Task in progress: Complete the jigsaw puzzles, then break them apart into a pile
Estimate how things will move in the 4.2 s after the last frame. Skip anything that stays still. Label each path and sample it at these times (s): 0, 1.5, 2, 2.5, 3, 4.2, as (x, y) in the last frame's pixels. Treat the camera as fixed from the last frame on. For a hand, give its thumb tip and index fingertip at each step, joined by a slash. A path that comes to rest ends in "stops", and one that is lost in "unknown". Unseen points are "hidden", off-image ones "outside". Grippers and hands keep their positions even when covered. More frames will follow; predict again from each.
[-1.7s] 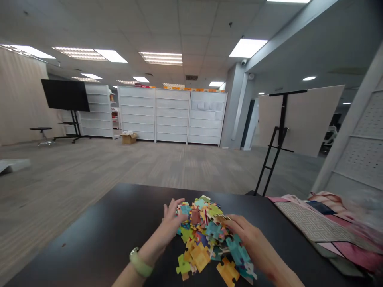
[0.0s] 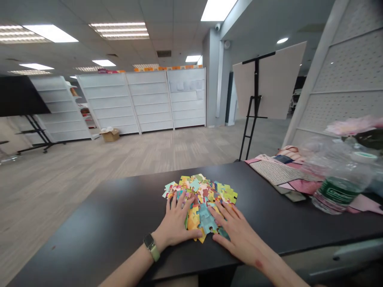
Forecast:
pile of colorful jigsaw pieces: (201, 201) (210, 194) (209, 196) (217, 194) stops
jigsaw piece with cartoon face: hidden hidden hidden (187, 232) (191, 235) (178, 240)
teal and brown jigsaw piece with cartoon legs: hidden hidden hidden (251, 220) (251, 220) (193, 257)
left hand: (201, 236)/(195, 198) (225, 199)/(224, 193) (236, 221)/(241, 210) (180, 225)/(185, 225) (180, 238)/(191, 230) (170, 255)/(180, 244)
right hand: (215, 237)/(208, 208) (265, 203)/(258, 199) (247, 229)/(245, 214) (269, 213)/(262, 208) (265, 214)/(260, 208) (201, 265)/(191, 259)

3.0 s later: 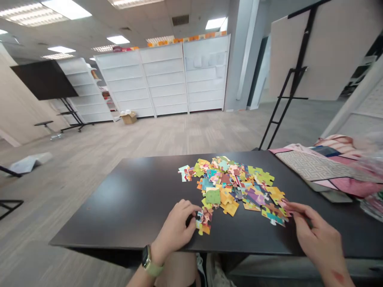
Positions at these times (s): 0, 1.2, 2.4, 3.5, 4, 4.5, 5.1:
jigsaw piece with cartoon face: (204, 220) (190, 223) (188, 219) (174, 213) stops
teal and brown jigsaw piece with cartoon legs: (274, 215) (206, 242) (188, 234) hidden hidden hidden hidden
mint and green jigsaw edge piece: hidden hidden hidden (180, 171) (186, 178) (185, 184) (184, 189)
left hand: (193, 221)/(204, 215) (183, 234)/(192, 226) (182, 224)/(189, 212) (165, 174)/(171, 167) (171, 186)/(176, 178) (171, 191)/(178, 183) (165, 181)/(174, 173)
right hand: (292, 213)/(285, 205) (213, 250)/(203, 243) (190, 249)/(184, 228) (191, 179)/(182, 173) (188, 182)/(184, 177) (186, 188)/(182, 184) (194, 188)/(181, 187)

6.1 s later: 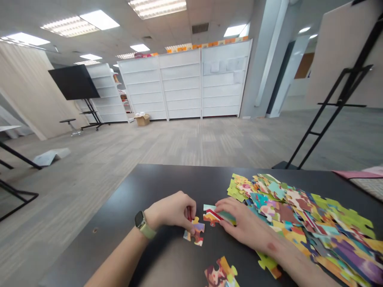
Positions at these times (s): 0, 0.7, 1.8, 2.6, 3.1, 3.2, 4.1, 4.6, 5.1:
pile of colorful jigsaw pieces: (293, 219) (293, 219) (293, 219) (293, 219) (293, 219) (293, 219) (293, 219) (282, 222) (275, 212)
jigsaw piece with cartoon face: (221, 274) (221, 274) (218, 244) (215, 247) (225, 245) (223, 245) (229, 248) (234, 238) (234, 238)
teal and brown jigsaw piece with cartoon legs: hidden outside (226, 280) (221, 276) (237, 282) (236, 282) (236, 284) (232, 263) (232, 263)
purple and red jigsaw piece with yellow tab: (195, 232) (206, 239) (193, 238) (196, 241) (189, 231) (190, 232) (192, 237) (194, 240) (194, 240)
mint jigsaw piece with red and orange roof: (211, 214) (210, 213) (212, 205) stops
mint and green jigsaw edge piece: (227, 217) (225, 216) (228, 208) stops
left hand: (196, 237)/(191, 221) (203, 241)/(199, 227) (191, 243)/(193, 229) (193, 246)/(197, 229) (185, 235)/(190, 220) (192, 234)/(191, 220) (217, 243)/(212, 235) (210, 220)/(211, 217) (256, 240)/(255, 224)
right hand: (223, 219)/(214, 215) (219, 218)/(214, 216) (226, 250)/(230, 239) (210, 256)/(206, 247) (223, 257)/(218, 253) (222, 253)/(215, 252) (226, 248)/(226, 243) (259, 223)/(259, 199) (364, 234)/(337, 222)

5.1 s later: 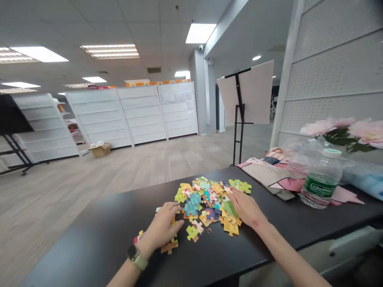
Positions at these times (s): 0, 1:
left hand: (183, 221)/(184, 212) (197, 197)/(199, 198)
right hand: (231, 195)/(226, 195) (236, 211)/(231, 205)

